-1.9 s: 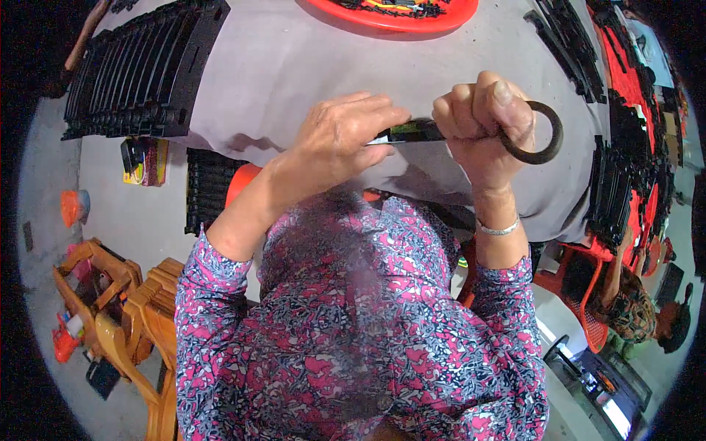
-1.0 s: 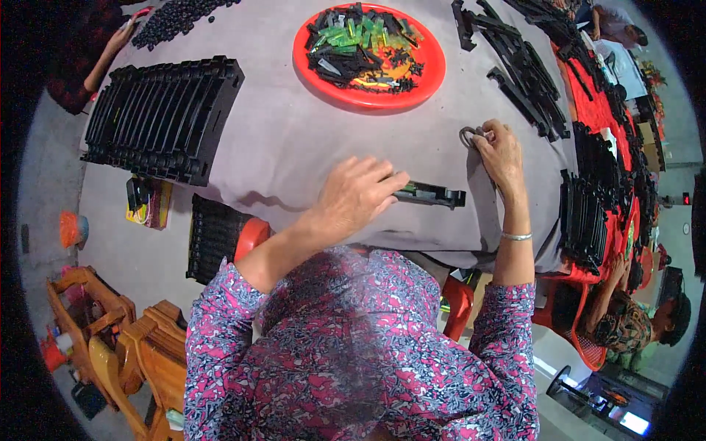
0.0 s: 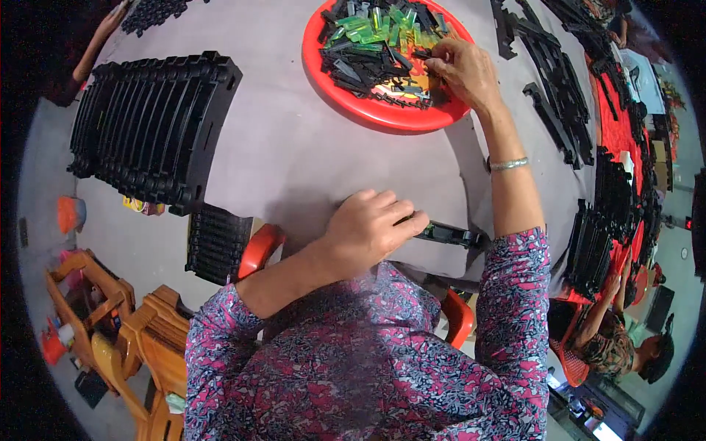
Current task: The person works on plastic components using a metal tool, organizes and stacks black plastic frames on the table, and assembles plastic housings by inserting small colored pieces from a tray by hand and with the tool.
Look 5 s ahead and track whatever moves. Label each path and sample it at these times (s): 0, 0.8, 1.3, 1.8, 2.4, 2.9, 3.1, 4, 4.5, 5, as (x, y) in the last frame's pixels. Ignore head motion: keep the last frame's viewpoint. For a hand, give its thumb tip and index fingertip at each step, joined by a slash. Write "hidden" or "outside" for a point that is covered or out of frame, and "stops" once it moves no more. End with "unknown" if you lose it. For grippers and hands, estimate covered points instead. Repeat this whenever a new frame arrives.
long black plastic housing: (419, 228) (423, 228) (423, 228) (423, 228) (404, 229) (404, 227) (410, 226) (405, 211) (411, 206) (418, 206)
small black plastic insert: (421, 54) (443, 210) (442, 203) (437, 221) (417, 223) (417, 219) (422, 216) hidden hidden hidden
left hand: (403, 234)/(418, 221) (409, 214)/(426, 179) (425, 211)/(440, 182) (408, 235)/(426, 197) (395, 238)/(401, 216) (392, 236)/(403, 215) (393, 239)/(409, 217) (361, 220)/(389, 207) (368, 221)/(393, 209) (385, 220)/(404, 208)
right hand: (431, 60)/(440, 56) (456, 206)/(457, 210) (445, 207)/(449, 202) (451, 224)/(456, 231) (434, 224)/(438, 235) (436, 217)/(443, 228) (438, 215)/(444, 225) (415, 206)/(419, 210) (401, 219)/(418, 210) (409, 219)/(421, 205)

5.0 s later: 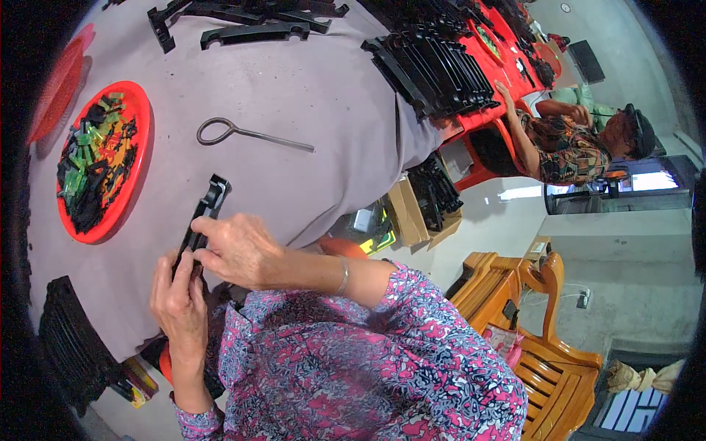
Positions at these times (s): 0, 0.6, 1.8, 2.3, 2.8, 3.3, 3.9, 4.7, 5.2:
metal rod tool with loop handle: (256, 136) (256, 136) (256, 136) (256, 136) (249, 127) (198, 183) (200, 221) (194, 242) (170, 305)
long black plastic housing: (193, 240) (202, 252) (196, 257) (200, 255) (198, 257) (195, 260) (193, 264) (221, 260) (187, 270)
left hand: (191, 273)/(187, 254) (199, 271)/(199, 257) (207, 277)/(211, 253) (203, 271)/(208, 249) (208, 265)/(210, 248) (209, 269)/(210, 248) (212, 269)/(213, 247) (208, 279)/(209, 258) (206, 260)/(197, 236)
right hand: (202, 253)/(204, 231) (240, 205)/(238, 194) (223, 233)/(220, 223) (250, 124)/(249, 107) (246, 129)/(244, 119) (207, 103)/(216, 148) (182, 164)/(225, 198) (177, 256)/(199, 251) (166, 324)/(170, 306)

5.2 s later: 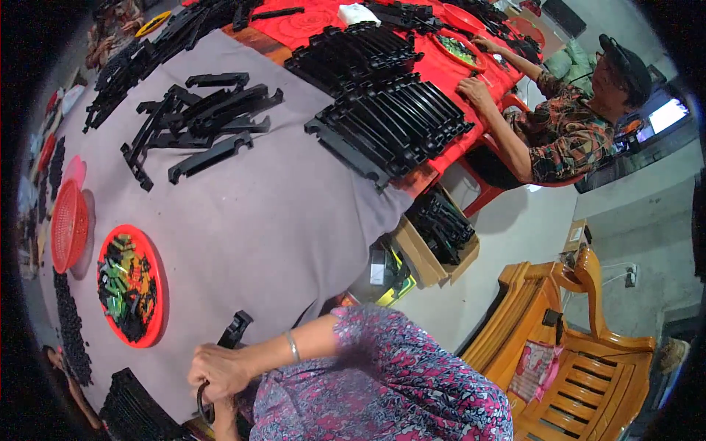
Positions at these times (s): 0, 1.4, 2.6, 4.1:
metal rod tool with loop handle: (210, 384) (208, 371) (208, 374) (189, 371)
long black plastic housing: (221, 355) (222, 333) (225, 327) (231, 340)
left hand: (235, 344)/(224, 328) (225, 357)/(218, 347) (223, 349)/(216, 338) (235, 354)/(234, 339)
right hand: (208, 397)/(209, 385) (193, 381)/(213, 358) (195, 383)/(213, 357) (221, 274)/(240, 307)

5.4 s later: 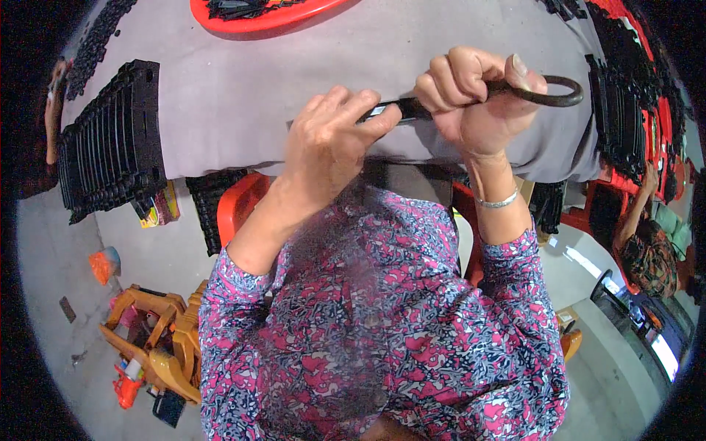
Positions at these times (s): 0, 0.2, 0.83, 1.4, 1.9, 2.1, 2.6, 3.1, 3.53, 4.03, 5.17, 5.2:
metal rod tool with loop handle: (485, 88) (474, 89) (481, 86) (433, 91) (489, 79) (491, 78) (496, 81) (496, 82) (491, 79) (489, 76) (455, 136) (448, 141)
left hand: (367, 130)/(392, 113) (368, 130)/(391, 113) (371, 131)/(391, 118) (373, 134)/(390, 121) (376, 129)/(394, 109) (374, 128)/(395, 110) (376, 129)/(397, 113) (375, 131)/(396, 115) (373, 130)/(394, 114) (373, 127)/(394, 108) (330, 81)/(345, 48) (335, 76)/(353, 40)
right hand: (526, 53)/(478, 95) (505, 51)/(468, 96) (526, 47)/(478, 95) (441, 53)/(441, 91) (528, 44)/(485, 89) (530, 42)/(486, 88) (540, 49)/(498, 90) (541, 51)/(497, 88) (533, 53)/(488, 88) (527, 45)/(484, 84) (426, 119)/(439, 137) (421, 129)/(429, 149)

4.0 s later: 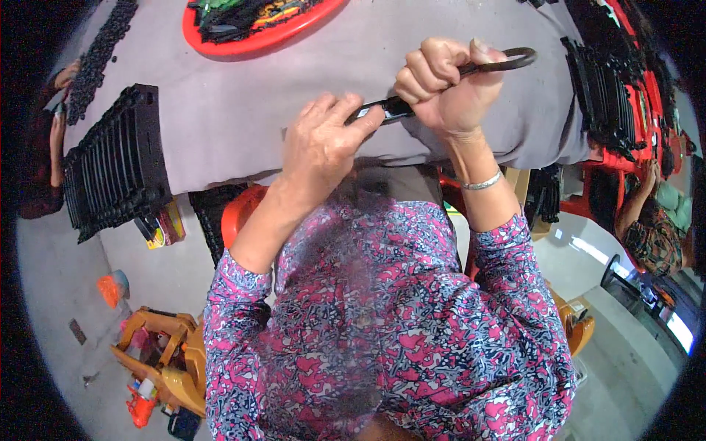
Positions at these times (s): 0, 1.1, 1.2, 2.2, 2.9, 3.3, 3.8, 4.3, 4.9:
metal rod tool with loop handle: (459, 71) (437, 133) (432, 139) (454, 35) (419, 23) (417, 24) (416, 30) (430, 20) (414, 22)
left hand: (359, 133)/(377, 113) (315, 93)/(326, 61) (320, 88)/(333, 53) (398, 146)/(381, 92) (399, 161)/(405, 114) (396, 161)/(407, 117) (393, 164)/(404, 128) stops
right hand: (490, 35)/(456, 79) (407, 119)/(424, 136) (403, 129)/(416, 148) outside/(464, 41) outside/(419, 33) outside/(419, 33) outside/(418, 42) outside/(437, 33) outside/(420, 35)

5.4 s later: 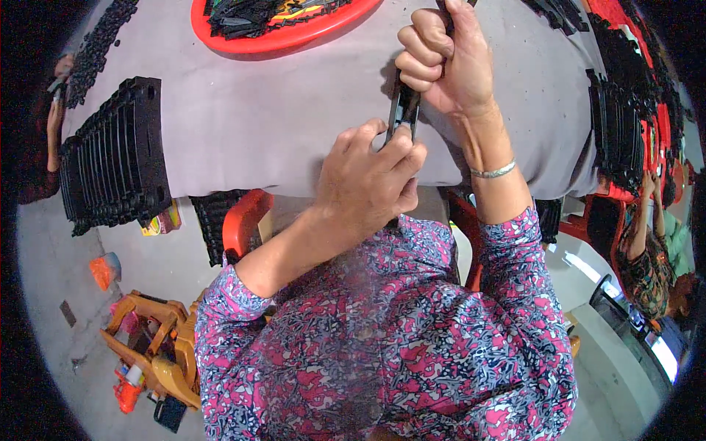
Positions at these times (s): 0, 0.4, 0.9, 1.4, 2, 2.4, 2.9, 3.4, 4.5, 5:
metal rod tool with loop handle: (447, 35) (433, 33) (489, 38) (482, 39) (485, 40) (487, 41) (481, 40) (483, 37) (491, 23) (497, 29)
left hand: (399, 179)/(421, 150) (400, 175)/(420, 147) (357, 199)/(362, 181) (351, 176)/(349, 175) (377, 175)/(376, 175) (409, 195)/(407, 194) (449, 209)/(444, 208) (467, 213)/(460, 211) (364, 213)/(362, 193) (393, 186)/(365, 122)
right hand: outside/(452, 51) outside/(443, 49) (522, 5)/(506, 26) (509, 7)/(499, 23) unknown

